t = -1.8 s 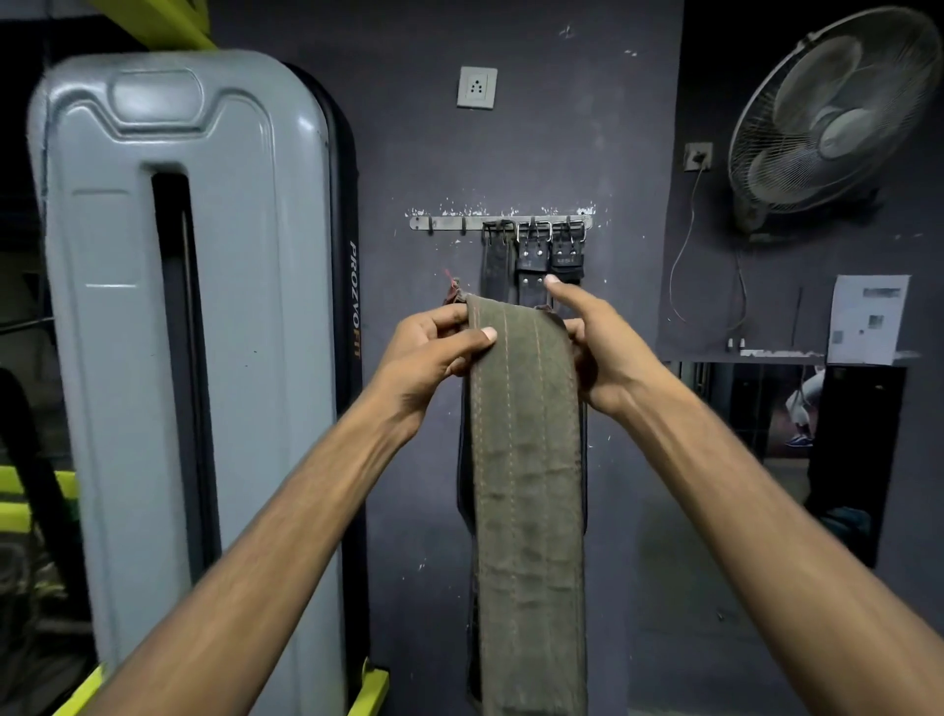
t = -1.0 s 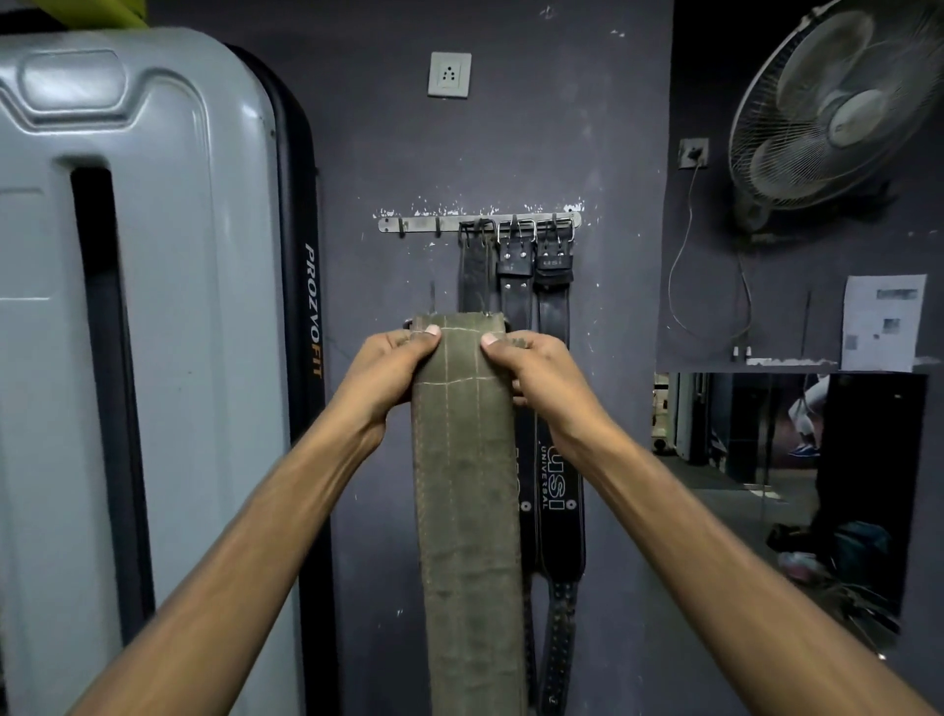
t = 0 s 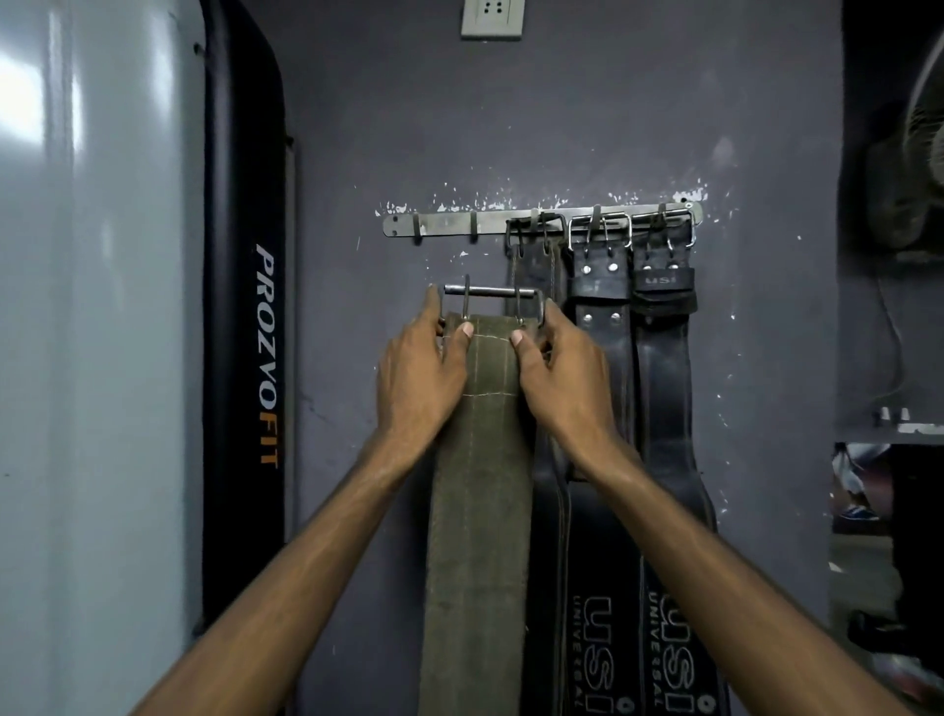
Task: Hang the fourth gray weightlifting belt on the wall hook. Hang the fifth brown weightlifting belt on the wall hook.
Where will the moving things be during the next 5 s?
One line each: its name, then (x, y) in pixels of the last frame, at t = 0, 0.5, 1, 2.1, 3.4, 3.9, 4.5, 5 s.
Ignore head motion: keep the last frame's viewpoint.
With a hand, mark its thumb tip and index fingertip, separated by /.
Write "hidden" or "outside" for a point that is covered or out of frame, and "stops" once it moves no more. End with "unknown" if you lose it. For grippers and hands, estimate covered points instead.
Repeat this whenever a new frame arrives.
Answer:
gray-green weightlifting belt: (481, 539) (486, 446) (463, 479) outside stops
left hand: (464, 319)/(431, 276) (460, 239)/(442, 218) (460, 311)/(431, 272) outside unknown
right hand: (518, 328)/(532, 307) (496, 235)/(516, 209) (492, 305)/(521, 234) outside outside outside outside unknown

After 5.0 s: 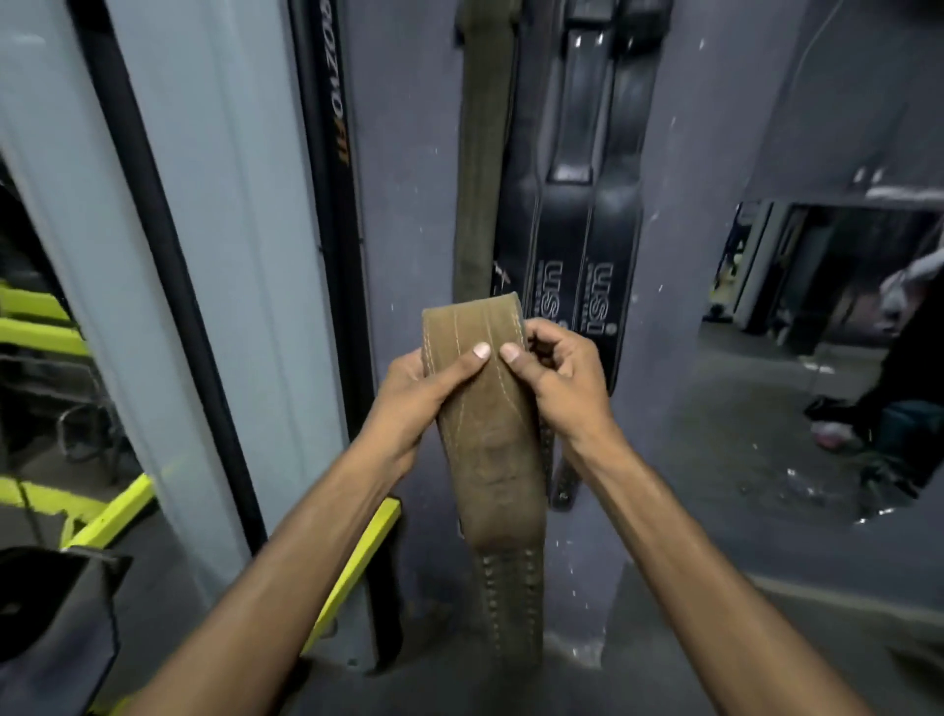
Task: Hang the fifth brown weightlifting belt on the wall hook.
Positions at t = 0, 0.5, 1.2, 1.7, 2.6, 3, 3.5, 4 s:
brown weightlifting belt: (487, 421) outside outside outside (346, 71) (320, 111) (337, 101) (445, 149)
left hand: (483, 354)/(484, 351) (482, 421)/(484, 387) outside outside outside outside outside (422, 22)/(432, 19)
right hand: (502, 351)/(496, 345) outside outside outside outside outside outside outside

